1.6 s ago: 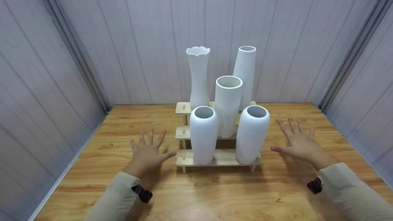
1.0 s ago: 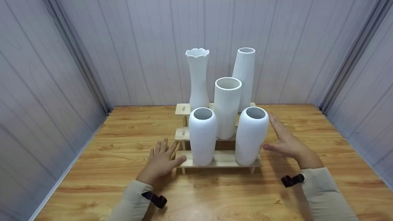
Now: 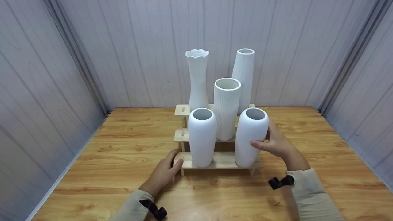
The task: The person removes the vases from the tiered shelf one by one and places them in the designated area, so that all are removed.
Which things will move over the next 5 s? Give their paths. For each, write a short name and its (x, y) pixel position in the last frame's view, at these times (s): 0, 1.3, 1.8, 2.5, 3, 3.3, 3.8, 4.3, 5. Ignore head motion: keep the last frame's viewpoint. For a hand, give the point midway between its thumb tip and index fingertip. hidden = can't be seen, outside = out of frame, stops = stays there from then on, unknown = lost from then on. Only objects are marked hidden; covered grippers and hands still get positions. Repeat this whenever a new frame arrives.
smooth white rounded vase: (251, 138) (267, 137) (276, 134) (277, 136) (274, 133) (274, 129) (272, 126) stops
right hand: (250, 128) (264, 127) (274, 125) (276, 124) (276, 122) (275, 122) (271, 127) stops

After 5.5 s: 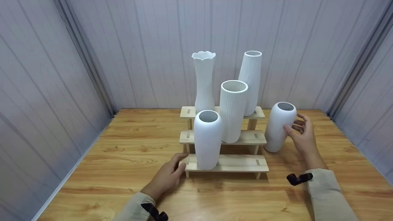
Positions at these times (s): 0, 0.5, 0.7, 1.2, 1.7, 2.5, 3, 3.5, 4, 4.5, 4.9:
smooth white rounded vase: (208, 140) (208, 140) (208, 140) (208, 140) (208, 140) (208, 140) (208, 140) (209, 144) (212, 147) (231, 140) (251, 132)
right hand: (290, 118) (295, 110) (292, 109) (263, 113) (240, 118) (214, 131) (207, 137) (207, 140) (210, 141) (229, 133) (250, 124)

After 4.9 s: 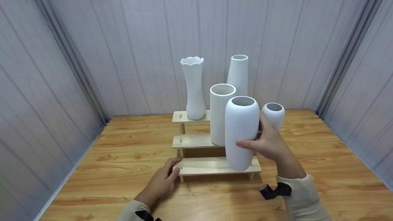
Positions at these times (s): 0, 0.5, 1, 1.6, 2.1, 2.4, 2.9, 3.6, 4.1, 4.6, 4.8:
smooth white rounded vase: (241, 133) (256, 128) (266, 123) (276, 122) (282, 122) (287, 123) (293, 124) (298, 127) (296, 129) (294, 130) (293, 130)
right hand: (239, 125) (254, 119) (265, 115) (276, 113) (282, 113) (288, 113) (293, 115) (297, 119) (297, 121) (295, 123) (294, 124)

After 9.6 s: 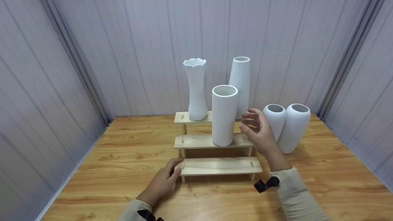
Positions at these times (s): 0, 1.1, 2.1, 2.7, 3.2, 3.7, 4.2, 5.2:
ribbed white cylindrical vase: (224, 115) (224, 116) (229, 121) (250, 116) (266, 111) (280, 114) (298, 121) (314, 136)
right hand: (242, 117) (223, 123) (227, 122) (247, 116) (264, 111) (278, 113) (294, 122) (310, 137)

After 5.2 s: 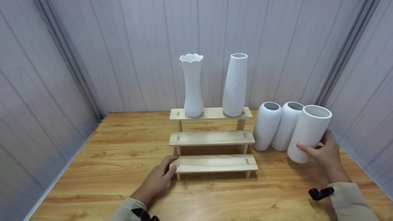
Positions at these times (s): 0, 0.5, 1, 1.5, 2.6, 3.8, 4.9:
ribbed white cylindrical vase: (309, 134) (310, 138) (313, 134) (312, 129) (310, 126) stops
right hand: (305, 135) (308, 138) (311, 135) (312, 130) (310, 127) (318, 116) (266, 102)

